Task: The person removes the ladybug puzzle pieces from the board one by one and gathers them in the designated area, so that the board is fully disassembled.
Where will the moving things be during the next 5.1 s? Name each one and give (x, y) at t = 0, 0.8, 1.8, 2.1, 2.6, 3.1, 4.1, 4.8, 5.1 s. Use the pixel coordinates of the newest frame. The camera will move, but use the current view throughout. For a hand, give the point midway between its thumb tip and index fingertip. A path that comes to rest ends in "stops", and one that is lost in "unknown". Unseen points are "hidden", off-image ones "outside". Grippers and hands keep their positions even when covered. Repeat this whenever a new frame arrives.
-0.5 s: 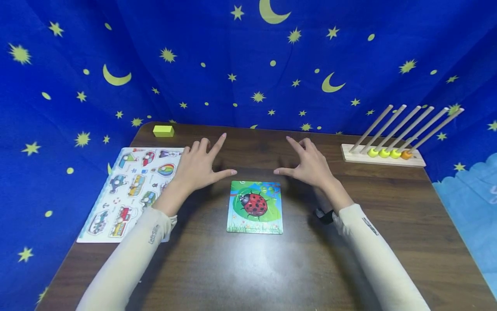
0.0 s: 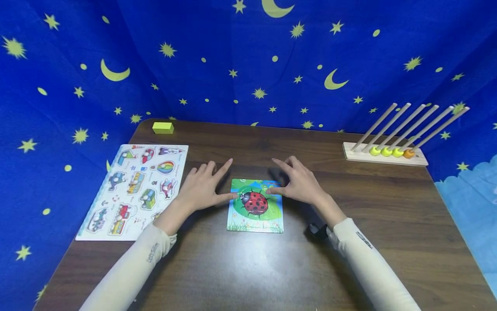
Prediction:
left hand: (233, 178) (238, 202) (253, 207) stops
right hand: (268, 176) (250, 194) (268, 194) (271, 193) stops

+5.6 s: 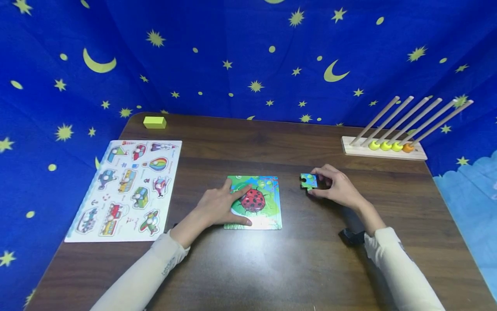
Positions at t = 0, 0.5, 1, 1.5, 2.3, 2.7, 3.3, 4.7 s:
blue and green corner jigsaw piece: (309, 181) (336, 178) (345, 178) stops
right hand: (308, 185) (335, 182) (343, 182) (345, 181) (345, 176) (318, 179) (257, 192) (256, 190)

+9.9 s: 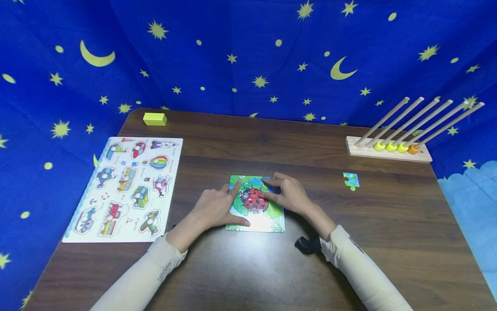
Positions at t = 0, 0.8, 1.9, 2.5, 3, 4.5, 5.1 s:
blue, green and red edge jigsaw piece: (256, 185) (256, 184) (254, 180) (313, 176) (331, 175) (324, 176) (324, 176)
right hand: (260, 187) (254, 187) (249, 184) (305, 179) (323, 177) (308, 176) (261, 194)

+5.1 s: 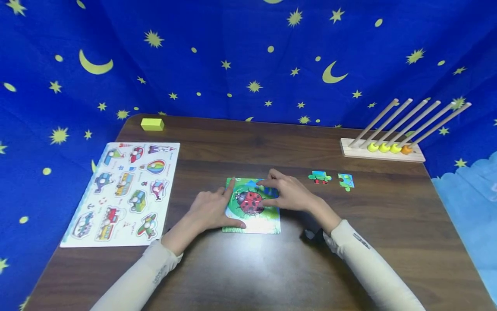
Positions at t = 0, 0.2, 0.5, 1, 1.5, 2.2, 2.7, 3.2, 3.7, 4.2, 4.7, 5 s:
right hand: (257, 195) (247, 195) (241, 194) (242, 194) (238, 194) (237, 191) (236, 190) (236, 191) (237, 190) (233, 193) stops

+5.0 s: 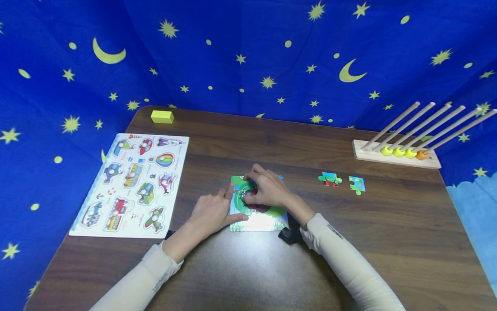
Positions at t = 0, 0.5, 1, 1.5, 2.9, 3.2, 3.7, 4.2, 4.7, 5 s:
green corner jigsaw piece: (240, 183) (264, 181) (296, 175) (303, 175) stops
left hand: (239, 200) (239, 201) (239, 201) (240, 201) (259, 207) (264, 208) stops
right hand: (241, 190) (263, 185) (295, 178) (302, 177) (278, 205) stops

